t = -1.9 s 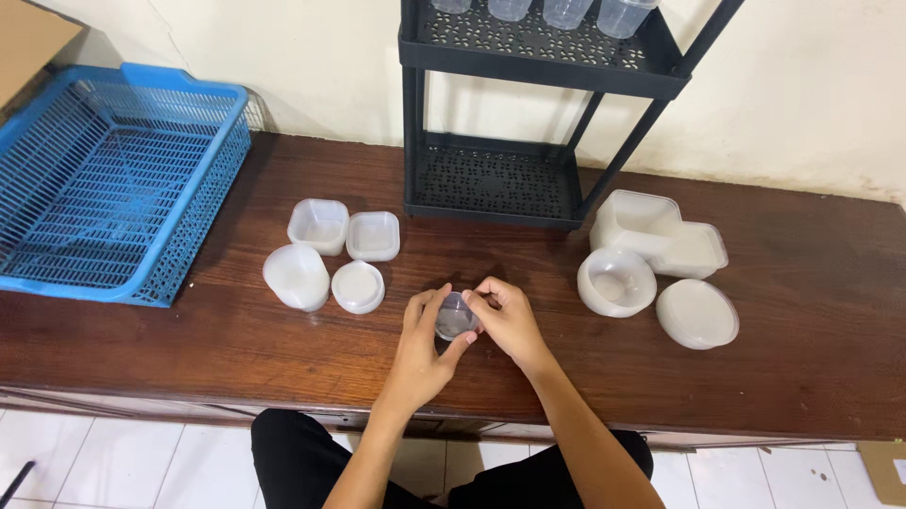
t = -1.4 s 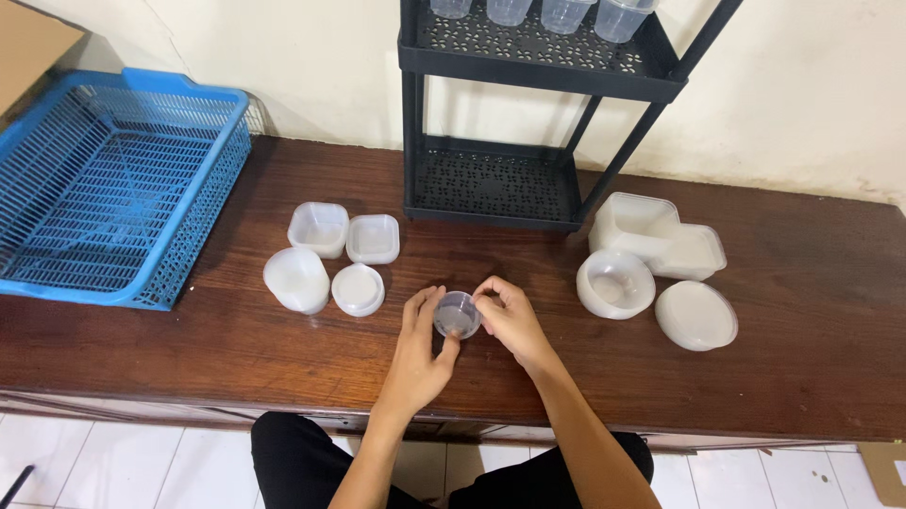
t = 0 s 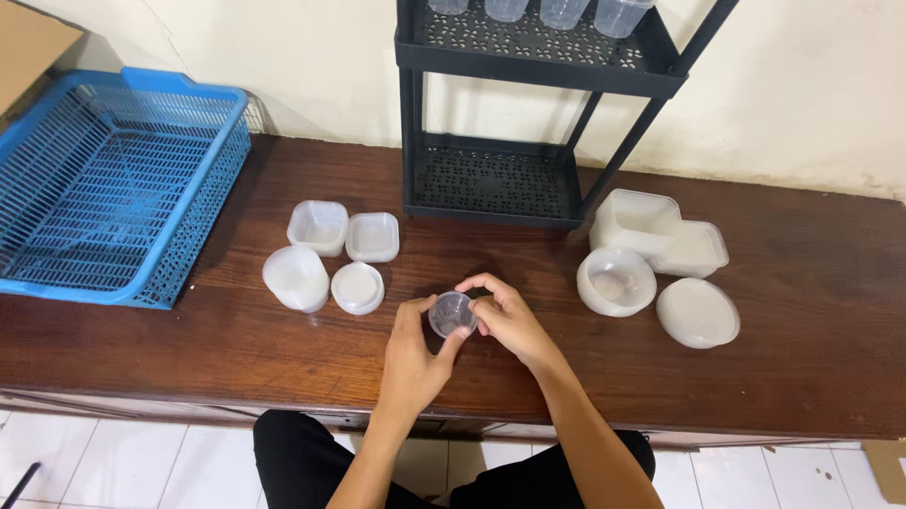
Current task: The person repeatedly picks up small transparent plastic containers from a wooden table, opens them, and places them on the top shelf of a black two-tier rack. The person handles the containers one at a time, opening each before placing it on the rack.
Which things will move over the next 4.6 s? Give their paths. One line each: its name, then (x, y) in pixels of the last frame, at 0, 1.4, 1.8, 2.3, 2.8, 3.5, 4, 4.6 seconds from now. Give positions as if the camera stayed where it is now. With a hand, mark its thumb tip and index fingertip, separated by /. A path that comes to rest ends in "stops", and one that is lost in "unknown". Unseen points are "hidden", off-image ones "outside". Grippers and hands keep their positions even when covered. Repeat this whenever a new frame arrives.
small clear plastic cup with lid: (453, 314) (451, 312) (451, 312) (452, 314) (472, 277) (528, 65) (491, 22) (473, 31)
left hand: (459, 328)/(433, 300) (460, 331)/(434, 288) (440, 323)/(431, 287) (435, 321)/(437, 301) (474, 309)/(453, 265) (506, 96)/(491, 55) (488, 63)/(466, 15) (485, 60)/(447, 22)
right hand: (471, 303)/(458, 291) (466, 330)/(458, 291) (459, 332)/(450, 311) (457, 340)/(451, 312) (477, 309)/(477, 273) (527, 101)/(546, 58) (492, 45)/(508, 4) (479, 49)/(492, 23)

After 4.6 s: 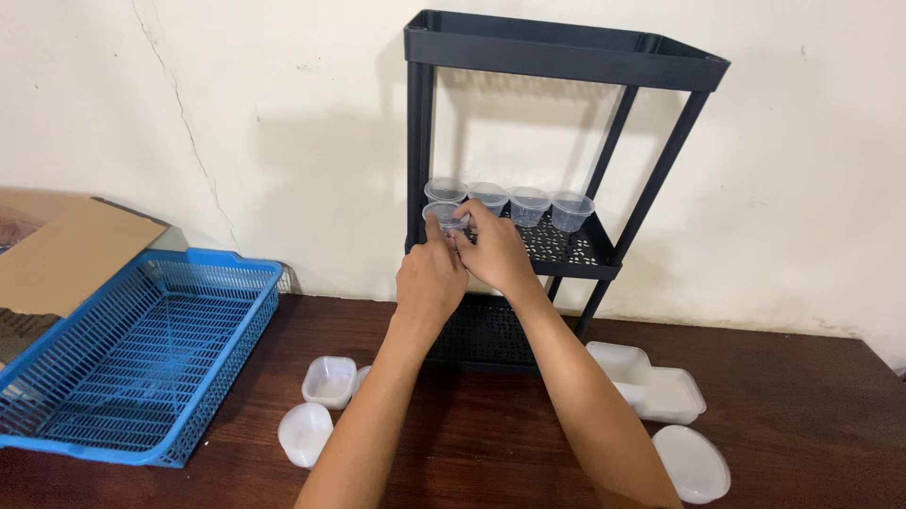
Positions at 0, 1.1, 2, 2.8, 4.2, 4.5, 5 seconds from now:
small clear plastic cup with lid: (446, 219) (440, 222) (423, 236) stops
small clear round lid: hidden hidden hidden (348, 433) (481, 451) (482, 455) (485, 468)
left hand: (454, 241)/(426, 214) (457, 247)/(431, 213) (388, 419)/(359, 381) (327, 430)/(278, 393) (459, 457)/(432, 404) (461, 474)/(429, 420) (456, 482)/(427, 423)
right hand: (450, 232)/(459, 214) (456, 233)/(464, 210) (395, 403)/(392, 384) (348, 462)/(346, 424) (474, 480)/(480, 445) (479, 474)/(479, 453) (500, 461)/(493, 448)

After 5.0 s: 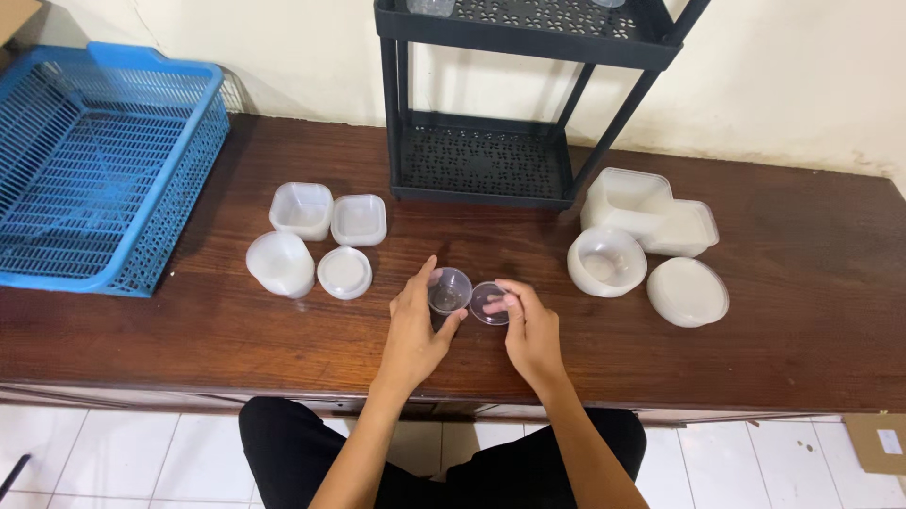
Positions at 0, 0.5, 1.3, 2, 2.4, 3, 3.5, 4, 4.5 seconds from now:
small clear plastic cup: (449, 291) (460, 294) (457, 299) (462, 301) stops
small clear round lid: (491, 303) (472, 299) (458, 297) (462, 299) stops
left hand: (462, 315)/(430, 259) (470, 325)/(445, 259) (461, 306)/(442, 263) (448, 298)/(456, 273) (445, 303)/(452, 271) (445, 298)/(444, 272) (475, 325)/(448, 283) (457, 314)/(448, 281) (443, 310)/(449, 281)
right hand: (508, 296)/(500, 284) (493, 286)/(484, 295) (473, 285)/(471, 289) (477, 285)/(467, 286) (474, 282)/(467, 283) (472, 277)/(468, 286) (479, 291)/(462, 286) (481, 285)/(472, 285) (464, 276)/(464, 284)

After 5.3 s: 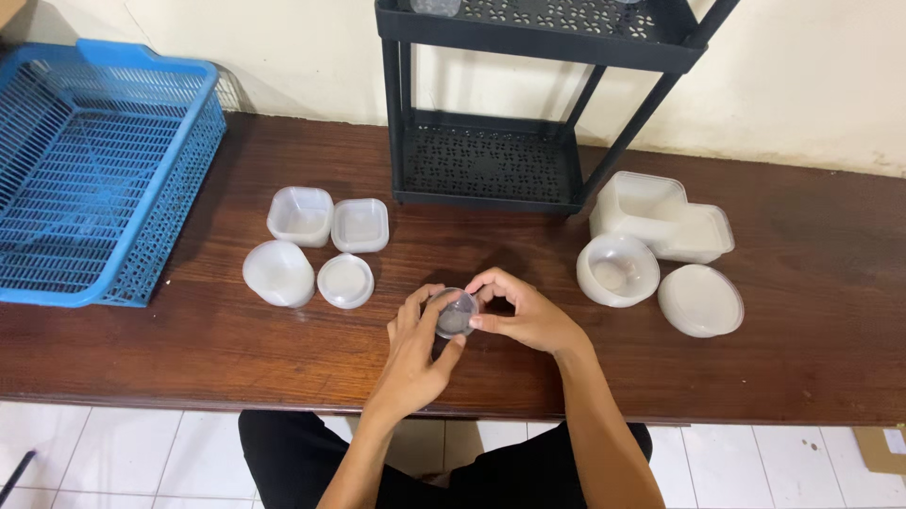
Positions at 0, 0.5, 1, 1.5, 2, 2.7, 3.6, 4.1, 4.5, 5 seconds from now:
small clear plastic cup: (454, 314) (455, 314) (449, 323) (450, 311) (446, 311) (447, 316) (447, 309) (450, 317) (451, 320) (505, 241)
small clear round lid: (454, 312) (455, 313) (449, 321) (450, 310) (446, 310) (447, 315) (447, 307) (450, 316) (451, 319) (507, 236)
left hand: (463, 340)/(457, 297) (446, 330)/(428, 285) (431, 325)/(433, 291) (432, 321)/(427, 294) (440, 327)/(431, 294) (426, 319)/(426, 295) (428, 319)/(421, 300) (428, 311)/(433, 297) (454, 343)/(430, 293) (498, 276)/(477, 221)
right hand: (471, 325)/(467, 297) (465, 333)/(456, 289) (446, 358)/(458, 305) (454, 346)/(463, 300) (452, 334)/(457, 291) (448, 341)/(465, 293) (446, 339)/(468, 296) (440, 354)/(446, 289) (456, 351)/(462, 281) (499, 280)/(531, 210)

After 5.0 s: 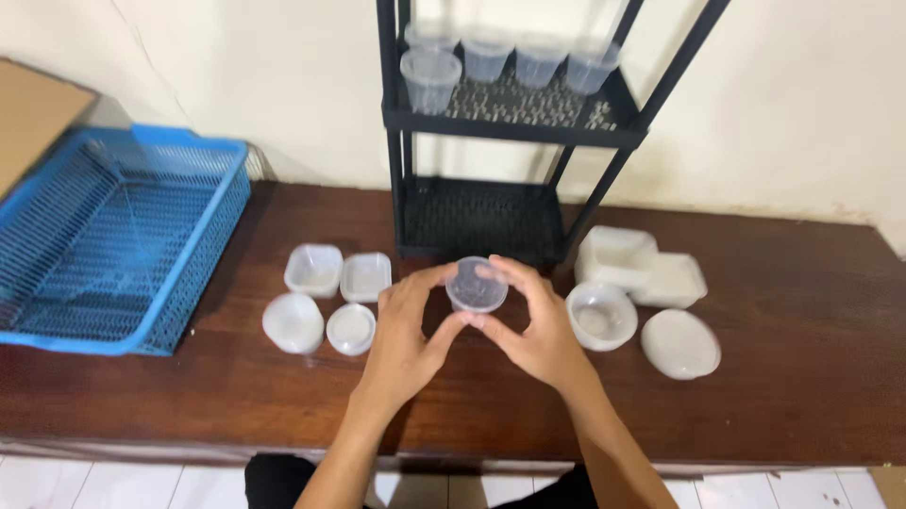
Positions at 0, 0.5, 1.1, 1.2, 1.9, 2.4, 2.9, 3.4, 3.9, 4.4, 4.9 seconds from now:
small clear plastic cup: (477, 287) (511, 158) (498, 111) (497, 111) (495, 106) (480, 95) stops
small clear round lid: (477, 283) (512, 147) (499, 103) (497, 102) (495, 99) (482, 82) stops
stack of small clear round cups: (293, 324) (293, 324) (293, 324) (293, 324) (293, 324) (293, 324) (293, 324) (293, 324) (219, 319) (236, 315) (272, 321)
left hand: (469, 317)/(451, 271) (496, 188)/(482, 142) (480, 125)/(476, 98) (483, 125)/(475, 98) (491, 125)/(475, 90) (508, 181)/(506, 139) (455, 377)/(459, 343) (417, 378)/(411, 344) (303, 320)/(235, 306) (278, 322)/(226, 303) (307, 340)/(241, 309)
right hand: (472, 321)/(497, 261) (514, 190)/(532, 142) (493, 128)/(517, 103) (496, 131)/(516, 106) (499, 129)/(515, 94) (514, 174)/(522, 135) (465, 369)/(468, 338) (426, 367)/(423, 339) (346, 344)/(353, 303) stops

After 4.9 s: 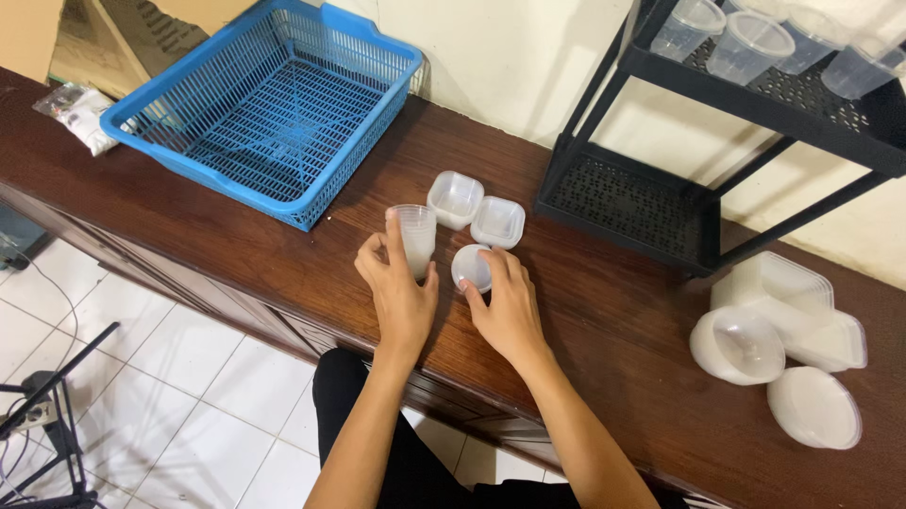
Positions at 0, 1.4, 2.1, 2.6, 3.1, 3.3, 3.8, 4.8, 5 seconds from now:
small clear plastic cup: hidden (420, 250) (423, 248) (427, 247) (427, 242) (430, 235) (548, 293) (558, 322) (558, 321)
small clear round lid: (473, 267) (478, 266) (479, 266) (478, 266) (480, 266) (483, 266) (600, 305) (598, 340) (615, 330)
stack of small clear round cups: (416, 238) (423, 260) stops
left hand: (432, 268)/(389, 215) (454, 260)/(400, 219) (453, 258)/(403, 214) (457, 259)/(418, 207) (463, 250)/(408, 202) (469, 246)/(409, 193) (573, 319)/(540, 253) (564, 353)/(561, 286) (563, 351)/(560, 286)
right hand: (465, 285)/(484, 252) (468, 285)/(487, 250) (468, 286)/(486, 253) (468, 289)/(486, 253) (469, 286)/(488, 253) (472, 281)/(494, 247) (607, 315)/(607, 306) (578, 355)/(612, 319) (597, 339)/(644, 312)

